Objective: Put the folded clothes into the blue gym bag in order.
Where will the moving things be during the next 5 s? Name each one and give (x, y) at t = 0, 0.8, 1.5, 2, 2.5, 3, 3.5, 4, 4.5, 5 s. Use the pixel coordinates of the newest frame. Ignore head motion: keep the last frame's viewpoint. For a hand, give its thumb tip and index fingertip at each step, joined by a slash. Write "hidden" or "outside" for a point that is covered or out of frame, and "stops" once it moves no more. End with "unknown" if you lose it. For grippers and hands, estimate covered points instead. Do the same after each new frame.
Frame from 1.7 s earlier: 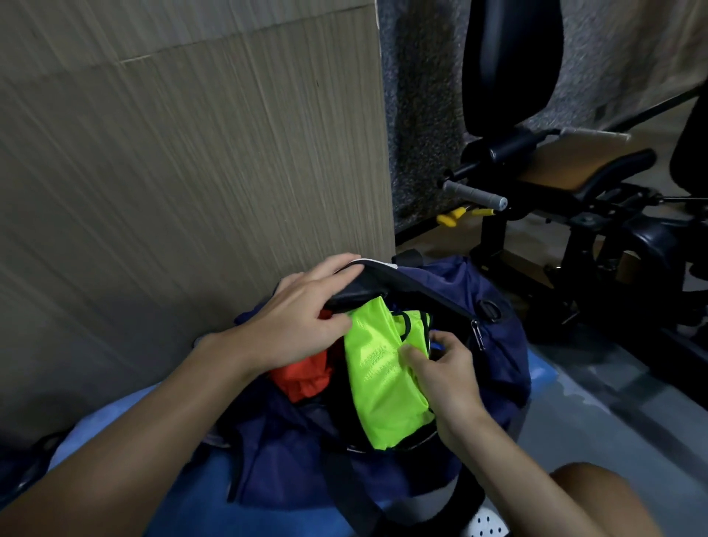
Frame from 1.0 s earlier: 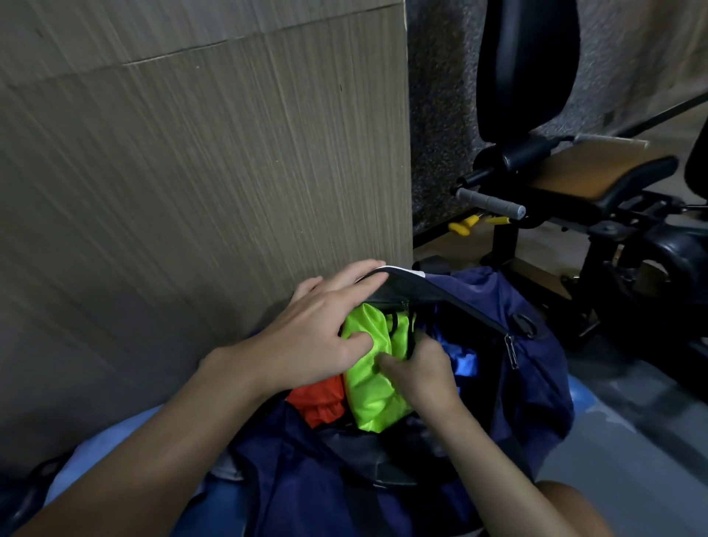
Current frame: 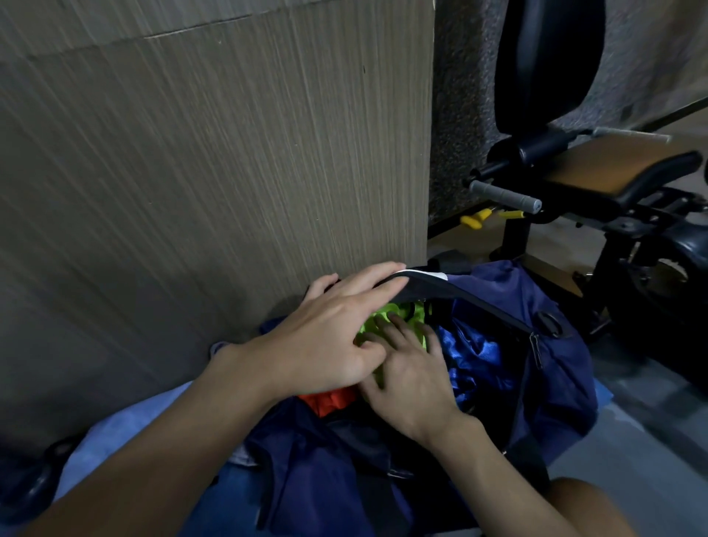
neon green folded garment: (389, 332) (382, 340) (394, 372) stops
periwinkle satin garment: (116, 434) (116, 434) (116, 434) (116, 434) (116, 434) (116, 434) (116, 434) (103, 465) (99, 461) (96, 463)
navy blue gym bag: (420, 404) (418, 403) (402, 405) (401, 399) (420, 384) (444, 349) stops
left hand: (375, 344)/(405, 273) (363, 354)/(403, 279) (390, 340)/(418, 269) (391, 343)/(420, 276) (367, 389)/(388, 312) (93, 464)/(107, 432) (119, 474)/(123, 441) (134, 471)/(135, 439) (121, 466)/(126, 436) (128, 471)/(112, 437)
right hand: (355, 363)/(363, 328) (355, 357)/(370, 318) (413, 379)/(432, 338) (417, 381)/(427, 339) (386, 419)/(389, 402) (159, 505)/(157, 506) (189, 410)/(206, 384) (200, 393)/(188, 402) (189, 397)/(188, 397) (169, 407)/(168, 387)

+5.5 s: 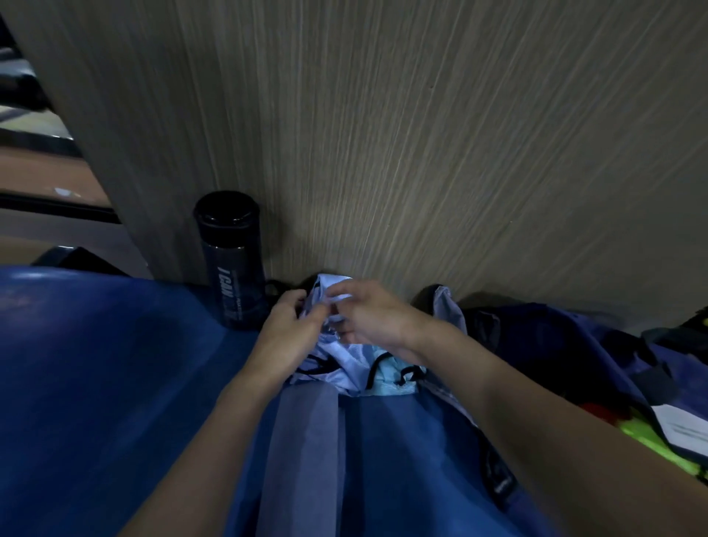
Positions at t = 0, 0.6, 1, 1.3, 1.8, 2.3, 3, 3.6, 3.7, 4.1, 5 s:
periwinkle satin garment: (337, 343) (338, 329) (407, 319) (575, 407) outside outside outside outside outside outside outside
navy blue gym bag: (597, 404) (597, 404) (597, 404) (597, 404) (597, 404) (597, 404) (546, 430) (545, 431) (545, 433) (539, 426) (531, 424)
left hand: (326, 295)/(326, 295) (316, 324)/(318, 288) (373, 309)/(358, 262) (545, 332)/(501, 326) outside outside outside outside outside outside outside
right hand: (335, 309)/(324, 308) (339, 308)/(350, 321) (394, 297)/(401, 280) (520, 365)/(520, 327) outside outside outside outside outside outside outside

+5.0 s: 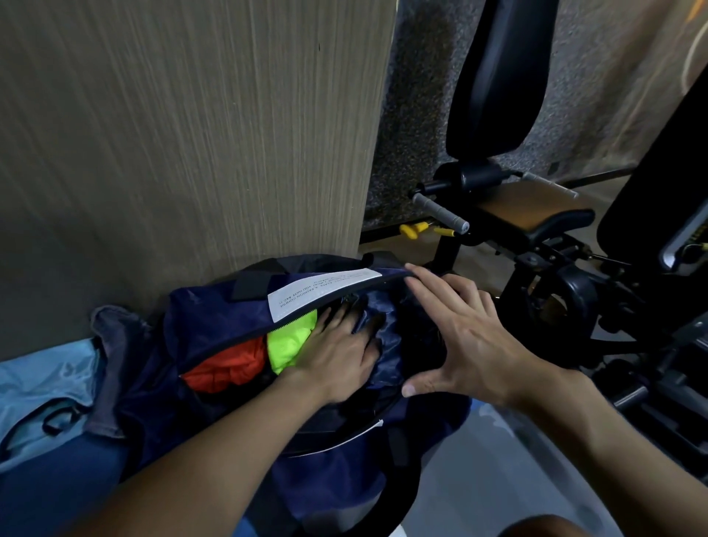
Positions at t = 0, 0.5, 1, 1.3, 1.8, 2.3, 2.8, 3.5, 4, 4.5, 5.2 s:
periwinkle satin garment: (383, 341) (373, 338) (371, 338) (375, 343) (378, 362) stops
turquoise satin garment: (46, 399) (46, 399) (46, 399) (46, 399) (46, 399) (46, 399) (46, 399) (83, 397) (97, 389) (45, 400) (63, 391)
navy blue gym bag: (310, 379) (309, 382) (309, 377) (309, 377) (311, 373) (329, 366) (350, 341) stops
left hand: (378, 342)/(381, 311) (377, 366)/(371, 324) (369, 350)/(368, 313) (372, 358)/(375, 316) (368, 379)/(374, 340) (257, 412)/(267, 358) outside outside outside outside outside
right hand: (398, 399)/(406, 272) (402, 407)/(409, 279) (404, 388)/(411, 267) (402, 399)/(411, 276) (406, 416)/(410, 290) (309, 425)/(307, 317) (12, 439)/(20, 411) (59, 390)/(91, 369) (59, 385)/(79, 350) outside outside/(32, 347)

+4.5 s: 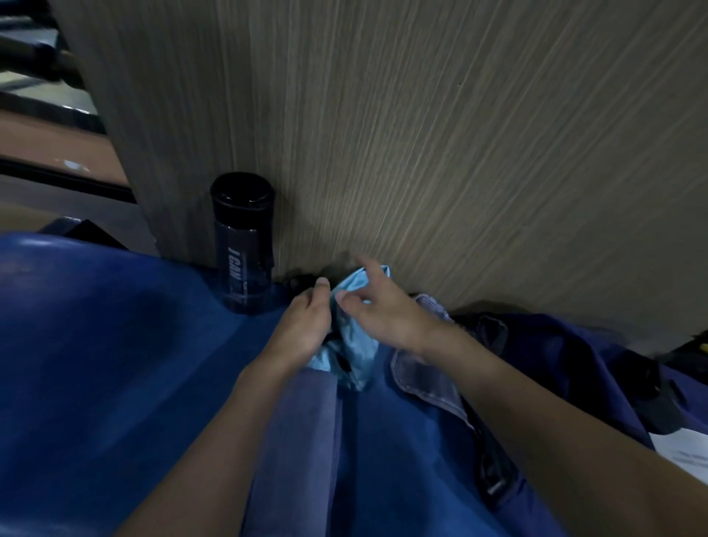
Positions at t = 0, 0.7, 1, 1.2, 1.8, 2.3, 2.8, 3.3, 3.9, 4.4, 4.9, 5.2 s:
turquoise satin garment: (353, 330) (354, 326) (350, 323) (354, 325) (407, 291) (535, 411) outside outside outside outside outside (663, 401)
navy blue gym bag: (592, 421) (592, 421) (592, 421) (592, 421) (592, 421) (592, 421) (592, 421) (592, 421) (592, 421) (567, 454) (586, 464) (608, 476)
left hand: (325, 278)/(340, 294) (332, 337)/(335, 299) (324, 345)/(327, 296) (322, 344)/(338, 299) (402, 292)/(376, 264) (502, 396)/(510, 371) outside outside outside/(695, 510) outside outside outside
right hand: (341, 293)/(354, 257) (368, 305)/(391, 293) (368, 291)/(368, 305) (356, 287)/(361, 300) (431, 258)/(419, 255) (595, 405)/(577, 316) outside outside outside outside outside (683, 393)/(683, 383)

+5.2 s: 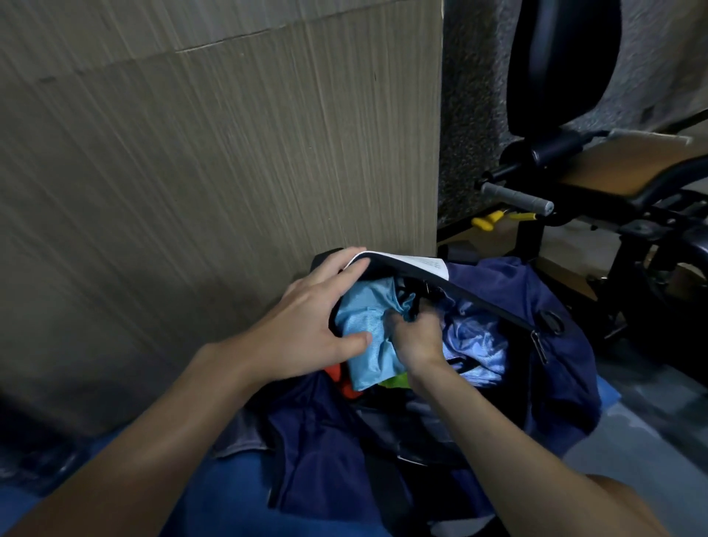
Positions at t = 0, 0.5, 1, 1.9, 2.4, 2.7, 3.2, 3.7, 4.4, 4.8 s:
turquoise satin garment: (371, 330) (367, 342) (364, 338) (357, 339) (358, 338) (358, 339) (370, 358) stops
rolled gray-blue towel: outside outside outside outside outside outside outside outside outside (148, 532)
left hand: (374, 336)/(371, 254) (365, 342)/(368, 258) (356, 361)/(364, 262) (346, 368)/(362, 269) (346, 377)/(363, 273) (344, 379)/(362, 275) (347, 378)/(367, 298) (125, 508)/(129, 492) outside (139, 491)/(132, 472)
right hand: (389, 311)/(395, 301) (373, 345)/(408, 293) (336, 354)/(347, 298) (334, 352)/(358, 302) (336, 357)/(355, 307) (336, 357)/(358, 307) (348, 367)/(360, 327) outside/(200, 506) outside/(191, 512) outside/(201, 445)

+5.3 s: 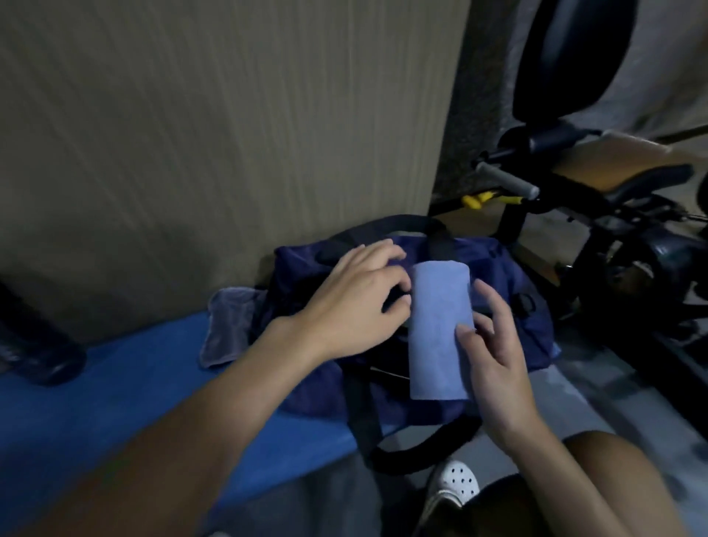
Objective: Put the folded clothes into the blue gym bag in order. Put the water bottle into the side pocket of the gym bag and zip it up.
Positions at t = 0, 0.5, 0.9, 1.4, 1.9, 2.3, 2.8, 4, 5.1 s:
rolled gray-blue towel: (440, 330) (455, 324) (417, 285) (411, 282) (402, 269) (403, 274) (406, 275) (405, 290) (405, 290)
navy blue gym bag: (404, 327) (404, 330) (397, 320) (398, 319) (393, 321) (395, 321) (396, 320) (295, 335) (295, 335)
dark water bottle with black lid: (35, 338) (35, 338) (35, 338) (35, 338) (35, 338) (35, 338) (35, 338) (35, 338) (64, 322)
left hand: (408, 294)/(405, 294) (433, 244)/(423, 217) (430, 210)/(422, 188) (427, 209)/(422, 187) (402, 245)/(417, 192) (396, 249)/(418, 195) (397, 257)/(417, 195) (63, 386)/(48, 346) (51, 309)/outside
right hand: (458, 323)/(467, 283) (458, 314)/(460, 289) (403, 281)/(428, 248) (420, 252)/(441, 240) (387, 277)/(403, 243) (385, 287)/(408, 247) (391, 282)/(410, 247) (121, 412)/(146, 370) (166, 373)/(177, 361)

